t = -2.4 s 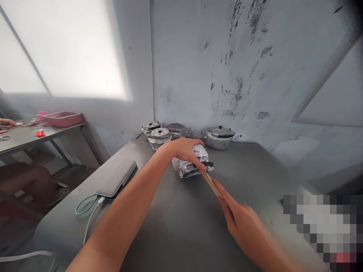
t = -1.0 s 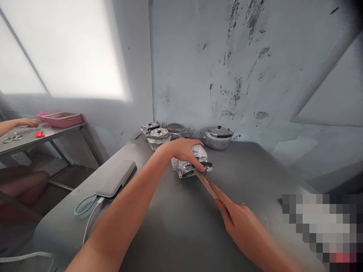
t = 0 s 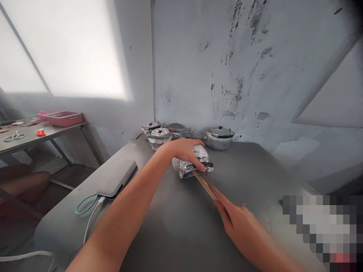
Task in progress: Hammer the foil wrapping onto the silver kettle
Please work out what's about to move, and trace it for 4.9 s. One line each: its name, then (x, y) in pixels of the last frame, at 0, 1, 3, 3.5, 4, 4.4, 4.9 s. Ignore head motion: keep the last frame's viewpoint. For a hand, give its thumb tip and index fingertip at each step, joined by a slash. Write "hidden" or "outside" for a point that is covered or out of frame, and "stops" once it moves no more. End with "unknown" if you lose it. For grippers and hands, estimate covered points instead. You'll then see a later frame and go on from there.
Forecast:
wooden-handled hammer: (209, 191) (208, 189) (216, 206) (216, 206) (216, 206) (209, 191) (212, 188)
left hand: (206, 172)/(205, 146) (203, 166)/(201, 144) (204, 174)/(206, 148) (203, 173)/(207, 148) (202, 171)/(204, 146) (199, 169)/(199, 144) (206, 168)/(202, 144)

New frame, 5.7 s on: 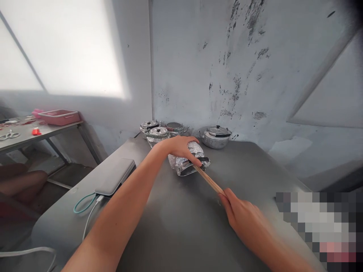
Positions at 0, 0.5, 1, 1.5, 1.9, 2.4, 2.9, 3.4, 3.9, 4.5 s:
left hand: (200, 164)/(199, 143) (201, 166)/(201, 143) (200, 165)/(199, 143) (199, 165)/(196, 142) (201, 167)/(198, 143) (200, 166)/(199, 143) (205, 168)/(196, 140) (205, 172)/(199, 142) (204, 167)/(197, 141) (206, 168)/(197, 141)
right hand: (221, 197)/(227, 207) (220, 198)/(226, 209) (219, 198)/(226, 210) (220, 197)/(226, 208) (219, 198)/(226, 210) (223, 195)/(230, 207) (222, 199)/(228, 210) (219, 197)/(218, 203) (214, 195)/(209, 179) (213, 192)/(208, 176)

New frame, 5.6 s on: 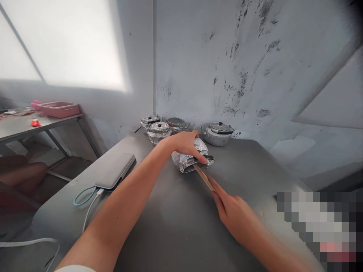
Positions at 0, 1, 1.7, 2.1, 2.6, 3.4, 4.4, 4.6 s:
left hand: (207, 163)/(199, 136) (205, 162)/(197, 137) (203, 157)/(195, 137) (202, 156)/(194, 136) (201, 155)/(193, 135) (200, 155)/(195, 136) (202, 157)/(195, 136) (203, 157)/(195, 135)

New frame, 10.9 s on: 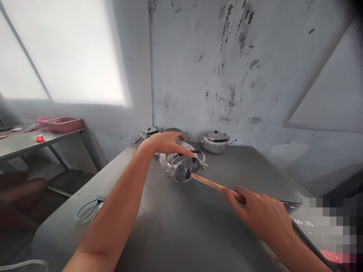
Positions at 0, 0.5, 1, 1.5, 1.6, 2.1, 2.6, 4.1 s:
foil-wrapped silver kettle: (181, 162) (188, 167) stops
wooden-handled hammer: (216, 186) (214, 191) (214, 193) (210, 195) (210, 195) (211, 196) (213, 195) hidden
left hand: (192, 156)/(185, 142) (200, 177)/(199, 148) (207, 162)/(203, 152) (205, 167)/(203, 153) (205, 167)/(203, 153) (206, 168)/(204, 154) (208, 160)/(203, 155) (206, 162)/(203, 154)
right hand: (226, 192)/(245, 208) (221, 199)/(219, 204) (219, 204)/(215, 206) (215, 205)/(214, 212) (216, 206)/(215, 214) (216, 204)/(214, 211) (215, 210)/(217, 210) unknown

